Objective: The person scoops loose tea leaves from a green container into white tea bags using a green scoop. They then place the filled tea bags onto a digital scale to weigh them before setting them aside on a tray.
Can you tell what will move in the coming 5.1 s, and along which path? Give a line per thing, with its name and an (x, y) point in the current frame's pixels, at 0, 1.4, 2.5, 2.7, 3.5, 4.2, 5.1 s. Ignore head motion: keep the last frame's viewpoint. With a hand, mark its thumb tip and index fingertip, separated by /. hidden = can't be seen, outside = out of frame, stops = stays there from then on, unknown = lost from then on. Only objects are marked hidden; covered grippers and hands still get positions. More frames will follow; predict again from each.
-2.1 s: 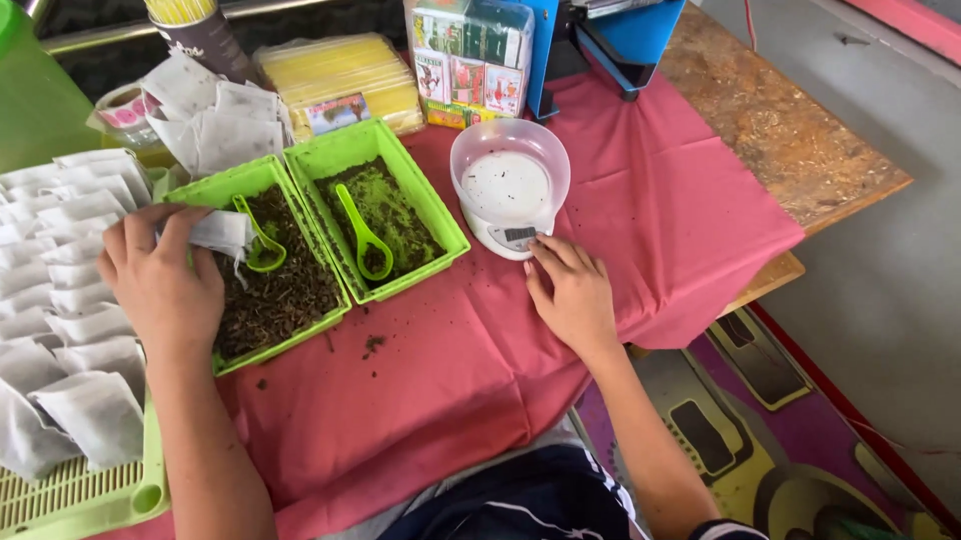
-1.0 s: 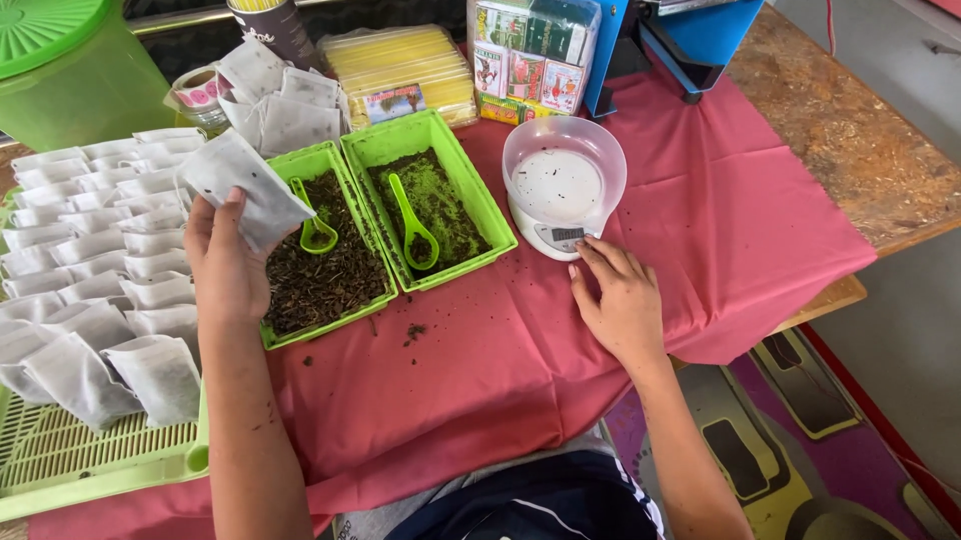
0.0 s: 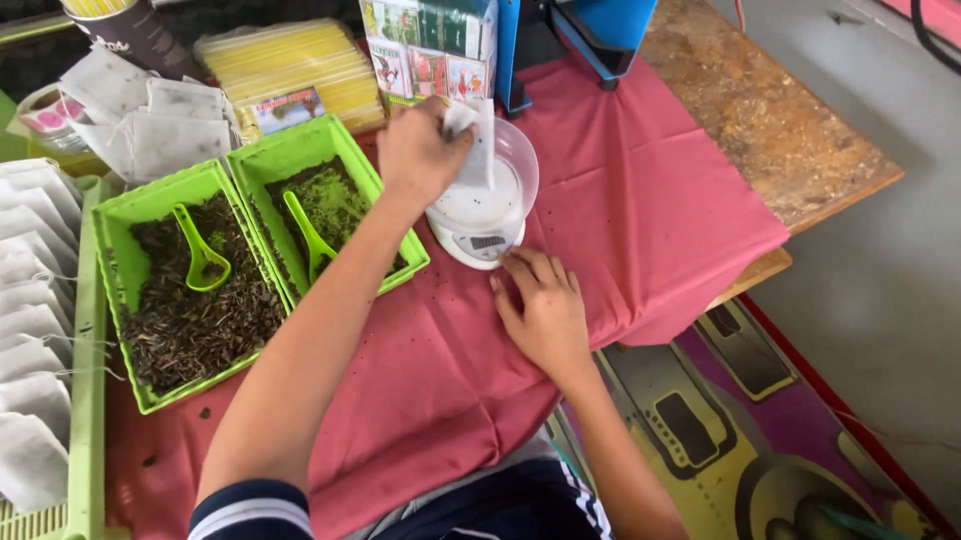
white filled tea bag: (471, 143) (467, 134) (264, 128) (149, 176) (141, 172) (142, 196) (181, 218)
left hand: (470, 134)/(450, 141) (428, 102)/(420, 102) (204, 86)/(205, 96) (59, 148)/(84, 151) (143, 211)/(157, 206) (155, 215)/(167, 225) (208, 220)/(212, 217)
right hand: (497, 282)/(502, 259) (499, 281)/(503, 258) (483, 278)/(472, 270) (309, 256)/(292, 221) (182, 215)/(176, 207) (196, 225)/(187, 214) (209, 201)/(207, 201)

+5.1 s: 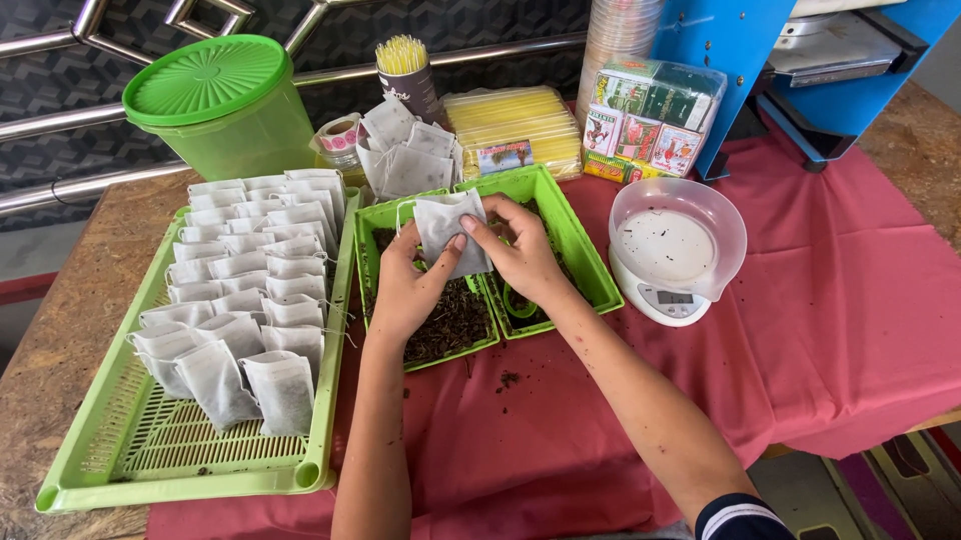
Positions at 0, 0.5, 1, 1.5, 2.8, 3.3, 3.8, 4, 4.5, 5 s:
white filled tea bag: (451, 229) (440, 210) (421, 182) (429, 179) (122, 397) (165, 382) (158, 396) stops
left hand: (466, 234)/(460, 233) (458, 232)/(451, 236) (424, 217)/(400, 200) (419, 218)/(407, 204) (122, 438)/(101, 431) (163, 419)/(167, 401) (150, 432)/(137, 405) (110, 305)/(74, 307) (358, 178)/(361, 142) (354, 138)/(344, 127)
right hand: (464, 219)/(461, 220) (467, 215)/(461, 206) (459, 223)/(458, 219) (462, 220)/(461, 221) (478, 221)/(447, 231) (475, 220)/(448, 230) (493, 202)/(461, 220) (480, 205)/(459, 219) (463, 228)/(449, 237) (466, 223)/(452, 231)

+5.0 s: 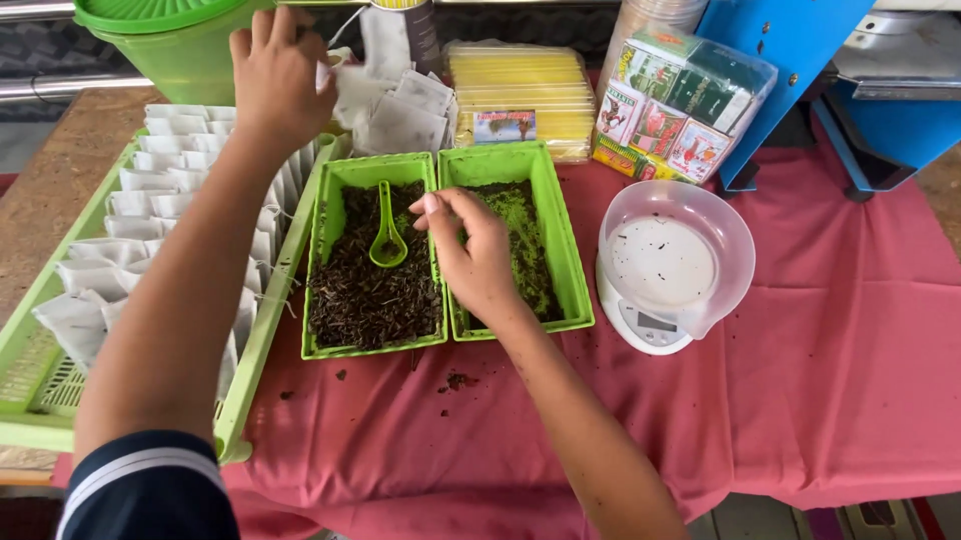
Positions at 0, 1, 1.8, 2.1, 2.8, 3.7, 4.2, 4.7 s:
white drawstring tea bag: (348, 90) (414, 179) (378, 180) (358, 180) (425, 191) (410, 198) (411, 212) (406, 223)
white empty tea bag: hidden (429, 237) (439, 228) (451, 87) (423, 127) stops
left hand: (333, 78)/(323, 63) (381, 181)/(366, 158) (322, 173)/(340, 163) (309, 181)/(316, 168) (404, 205)/(397, 207) (409, 223)/(413, 196) (405, 207)/(403, 189) (388, 201)/(393, 197)
right hand: (427, 204)/(413, 210) (464, 183)/(473, 160) (448, 237)/(453, 201) (444, 117)/(437, 90) (450, 193)/(464, 142) (439, 244)/(444, 237) (436, 252)/(437, 248) (447, 250)/(448, 241)

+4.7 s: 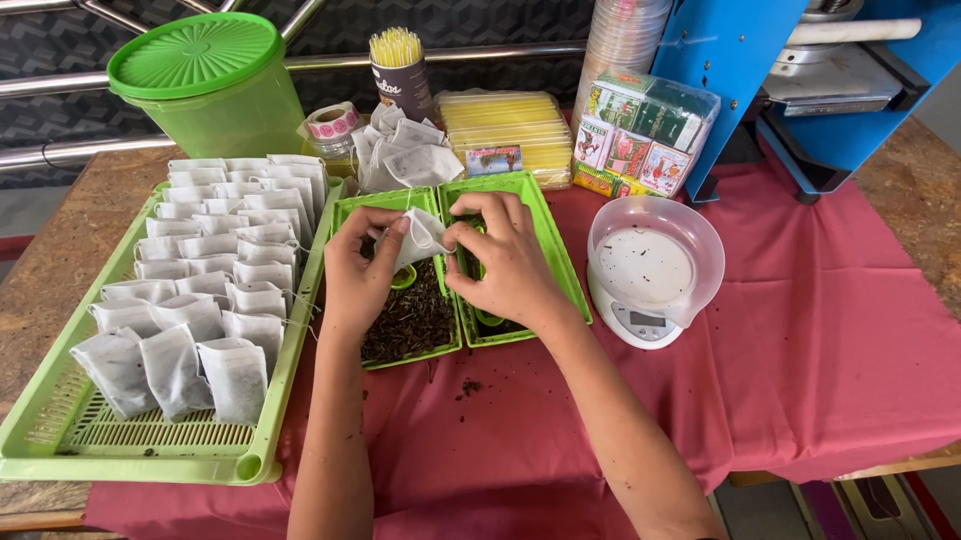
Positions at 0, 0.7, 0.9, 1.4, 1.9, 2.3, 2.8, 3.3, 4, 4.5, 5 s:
white drawstring tea bag: (419, 239) (327, 235) (333, 236) (333, 233) (339, 231) (343, 232) (364, 243) (365, 247) (368, 249) (364, 245) (359, 244)
green plastic scoop: (402, 274) (402, 274) (402, 274) (365, 232) (368, 250) (376, 252) (427, 214) (385, 195) (360, 192) (398, 232) (388, 257)
left hand: (403, 221)/(407, 218) (297, 218)/(294, 210) (309, 218)/(301, 200) (308, 217)/(305, 201) (307, 216)/(316, 205) (308, 217)/(324, 206) (340, 223)/(351, 217) (339, 224)/(351, 218) (339, 224)/(351, 217) (332, 220)/(344, 213) (327, 221)/(336, 213)
right hand: (456, 261)/(457, 252) (426, 229)/(416, 223) (388, 238)/(396, 206) (373, 204)/(378, 197) (393, 236)/(387, 234) (391, 234)/(384, 235) (467, 177)/(459, 191) (424, 164)/(418, 169) (403, 173)/(390, 165) (412, 223)/(405, 213) (390, 229)/(388, 201)

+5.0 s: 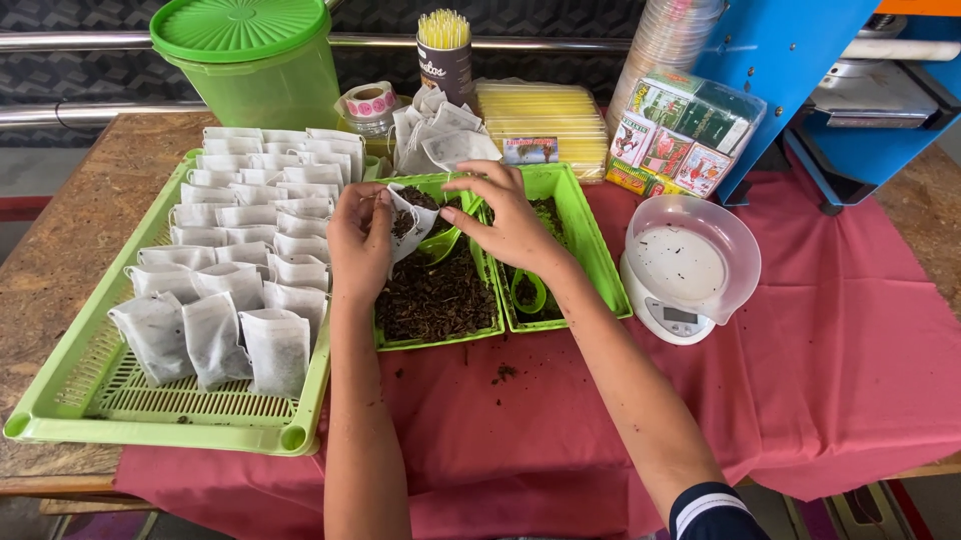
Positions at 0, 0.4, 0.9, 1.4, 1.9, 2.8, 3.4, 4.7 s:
green plastic scoop: (441, 240) (441, 240) (441, 240) (440, 246) (456, 225) (442, 247) (468, 166) hidden
right hand: (446, 212)/(443, 185) (436, 213)/(440, 211) (447, 197)/(443, 197) (451, 235)/(448, 232) (462, 203)/(456, 204) (452, 247)/(452, 253) (497, 166)/(498, 166) (467, 201)/(455, 199)

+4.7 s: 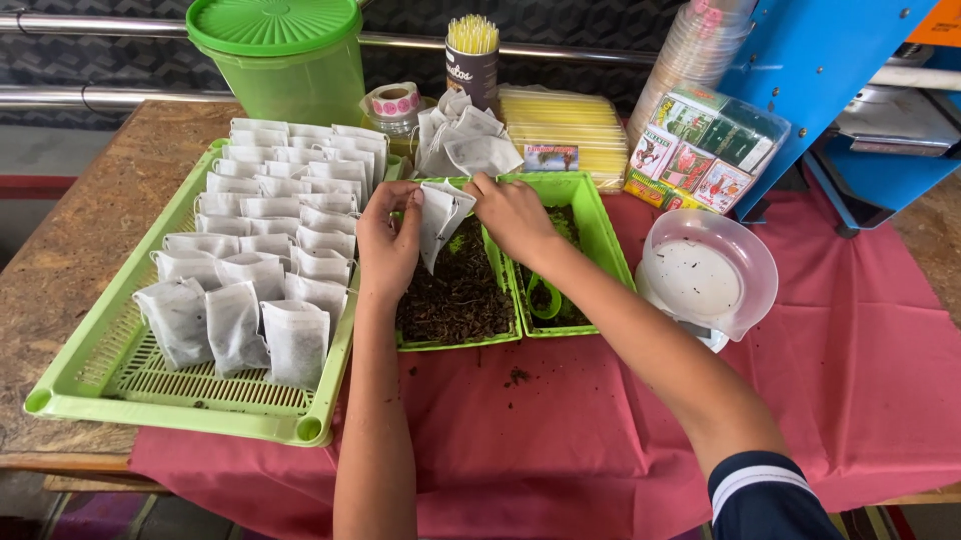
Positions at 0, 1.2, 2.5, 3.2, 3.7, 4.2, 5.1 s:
green plastic scoop: hidden (490, 214) (478, 149) (452, 249) (457, 255) (485, 234) (464, 178)
right hand: (487, 204)/(476, 201) (513, 193)/(508, 201) (507, 154)/(504, 154) (451, 233)/(456, 239) (454, 254)/(448, 254) (506, 216)/(504, 218) (493, 171)/(487, 169)

